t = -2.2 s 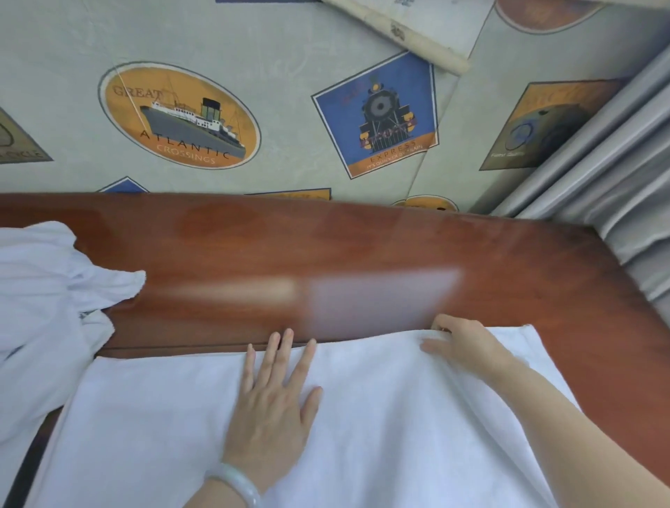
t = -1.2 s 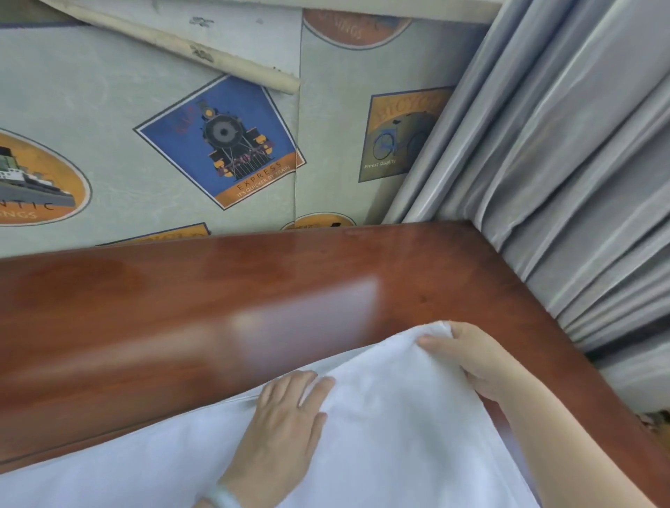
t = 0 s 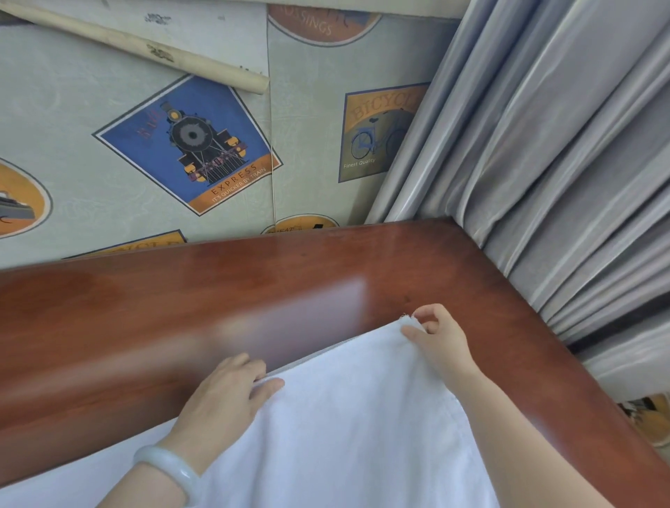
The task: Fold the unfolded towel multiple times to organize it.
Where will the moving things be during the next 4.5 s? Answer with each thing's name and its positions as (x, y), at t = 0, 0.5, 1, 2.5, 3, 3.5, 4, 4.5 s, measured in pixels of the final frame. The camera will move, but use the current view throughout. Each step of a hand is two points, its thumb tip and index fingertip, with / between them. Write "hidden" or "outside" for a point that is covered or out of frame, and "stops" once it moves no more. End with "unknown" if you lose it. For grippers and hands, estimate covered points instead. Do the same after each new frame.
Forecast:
large white towel: (225, 487) (207, 499) outside outside outside outside outside outside
left hand: (279, 370)/(252, 389) (254, 389)/(236, 406) (233, 387)/(227, 392) outside outside outside outside outside
right hand: (403, 326)/(412, 321) (376, 372)/(374, 336) (427, 405)/(424, 365) outside outside/(303, 502) outside/(213, 501) outside/(201, 494) outside

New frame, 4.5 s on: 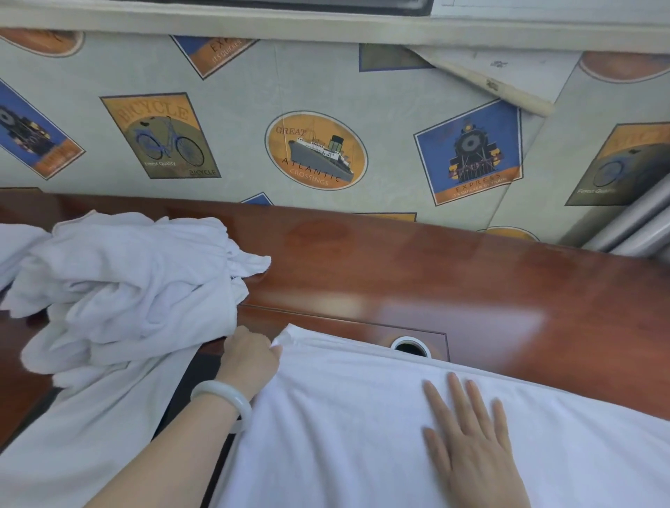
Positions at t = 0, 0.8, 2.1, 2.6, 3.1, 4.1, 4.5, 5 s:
large white towel: (440, 466) (391, 466) outside outside outside (430, 506) (460, 499) (475, 487)
left hand: (272, 338)/(262, 360) (230, 498)/outside outside outside/(237, 471) (277, 417)/(270, 379) (372, 426)/(367, 383) (552, 460)/(547, 420) (636, 491)/(621, 451)
right hand: (434, 419)/(434, 386) (281, 375)/(274, 339) (193, 504)/(218, 432) outside/(301, 457) (328, 437)/(343, 391) (449, 435)/(454, 394) (561, 464)/(544, 420) outside

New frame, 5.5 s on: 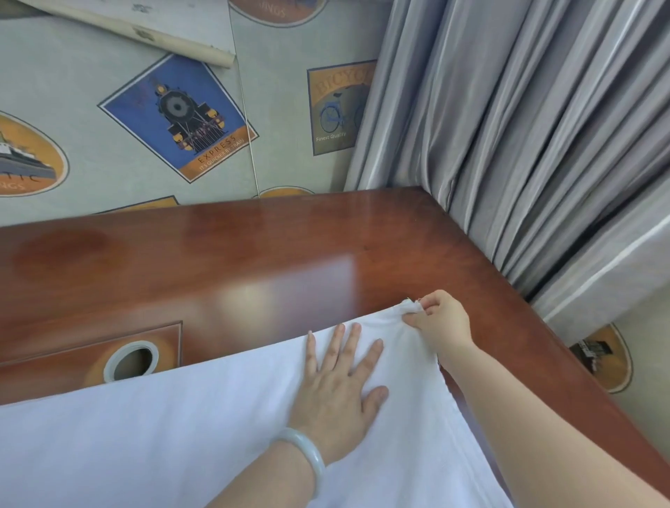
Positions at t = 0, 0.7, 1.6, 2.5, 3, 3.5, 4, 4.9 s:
large white towel: (225, 450) (233, 463) (288, 486) (287, 466) (296, 475) (276, 470) outside outside
left hand: (379, 388)/(372, 349) (377, 388)/(367, 354) (429, 389)/(434, 351) (422, 374)/(427, 336) (430, 380)/(432, 337) (438, 370)/(435, 331) outside/(355, 476) outside
right hand: (407, 316)/(419, 310) (383, 361)/(391, 320) outside outside outside outside/(520, 486) outside/(425, 468) outside

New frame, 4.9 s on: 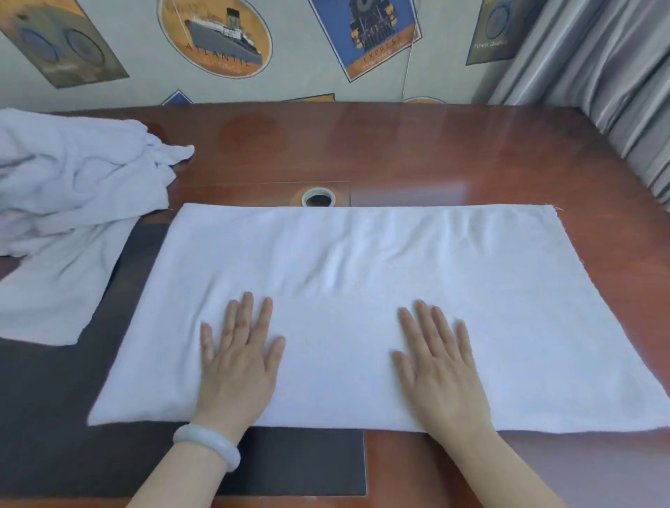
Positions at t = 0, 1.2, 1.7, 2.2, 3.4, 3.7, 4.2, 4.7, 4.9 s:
large white towel: (366, 304) (347, 298) (347, 277) (361, 276) (421, 278) (437, 279) (477, 293) (454, 309) (403, 302)
left hand: (274, 341)/(259, 301) (283, 273)/(283, 261) (248, 225)/(237, 198) (440, 250)/(443, 231) (491, 248)/(488, 225) (592, 255)/(571, 242) (591, 259)/(570, 238) (561, 242)/(555, 247) (503, 218)/(512, 206)
right hand: (400, 353)/(408, 314) (306, 275)/(322, 257) (440, 229)/(444, 203) (460, 218)/(453, 200) (587, 337)/(587, 322) (629, 371)/(640, 362) (633, 379)/(648, 392) (622, 364)/(614, 336) (534, 359)/(530, 322)

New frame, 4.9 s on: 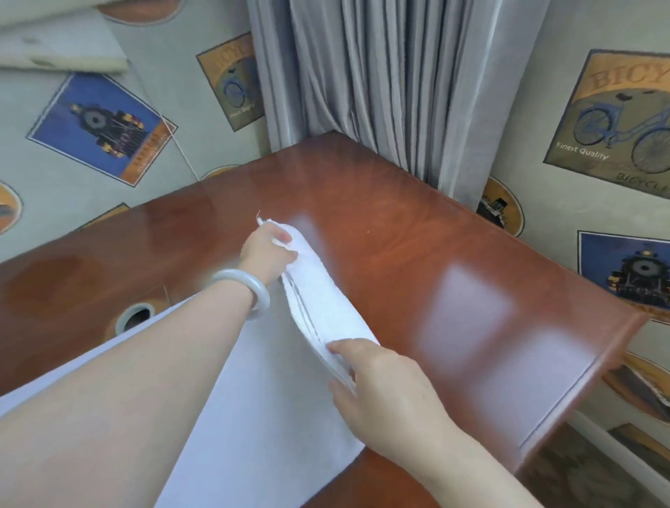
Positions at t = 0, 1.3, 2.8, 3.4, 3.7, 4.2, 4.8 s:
large white towel: (225, 388) (135, 457) (140, 459) (131, 463) (127, 468) (137, 456) (131, 469)
left hand: (292, 252)/(292, 240) (154, 355)/(153, 321) (152, 366)/(148, 338) (154, 360)/(146, 338) (153, 368)/(147, 343) (151, 358)/(150, 335) (169, 352)/(159, 319)
right hand: (340, 372)/(327, 339) outside/(174, 505) (173, 477)/(206, 415) (200, 507)/(144, 460) outside/(130, 483) (163, 488)/(188, 422) (145, 499)/(168, 439)

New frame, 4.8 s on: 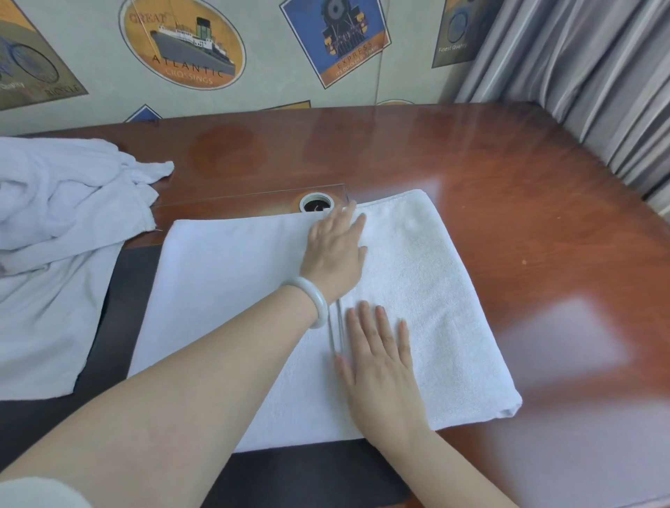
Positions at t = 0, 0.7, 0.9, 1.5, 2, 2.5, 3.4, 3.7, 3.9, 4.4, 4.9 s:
large white towel: (314, 319) (299, 318) (298, 320) (295, 323) (305, 318) (313, 303) (308, 301) (311, 302) (307, 304) (318, 310) (318, 310)
left hand: (360, 243)/(358, 212) (413, 276)/(395, 243) (430, 293)/(415, 262) (448, 332)/(439, 296) (415, 312)/(385, 280) (409, 232)/(391, 209) (401, 238)/(385, 217) (396, 239)/(383, 221) (391, 237)/(381, 219) (301, 265)/(291, 240) (168, 303)/(141, 301)
right hand: (340, 346)/(349, 311) (502, 362)/(484, 306) (524, 425)/(498, 350) (528, 438)/(516, 416) (436, 299)/(426, 265) (428, 197)/(412, 188) (421, 183)/(431, 195) (418, 223)/(414, 203) (409, 228)/(412, 206) (339, 277)/(342, 254) (336, 262)/(332, 225)

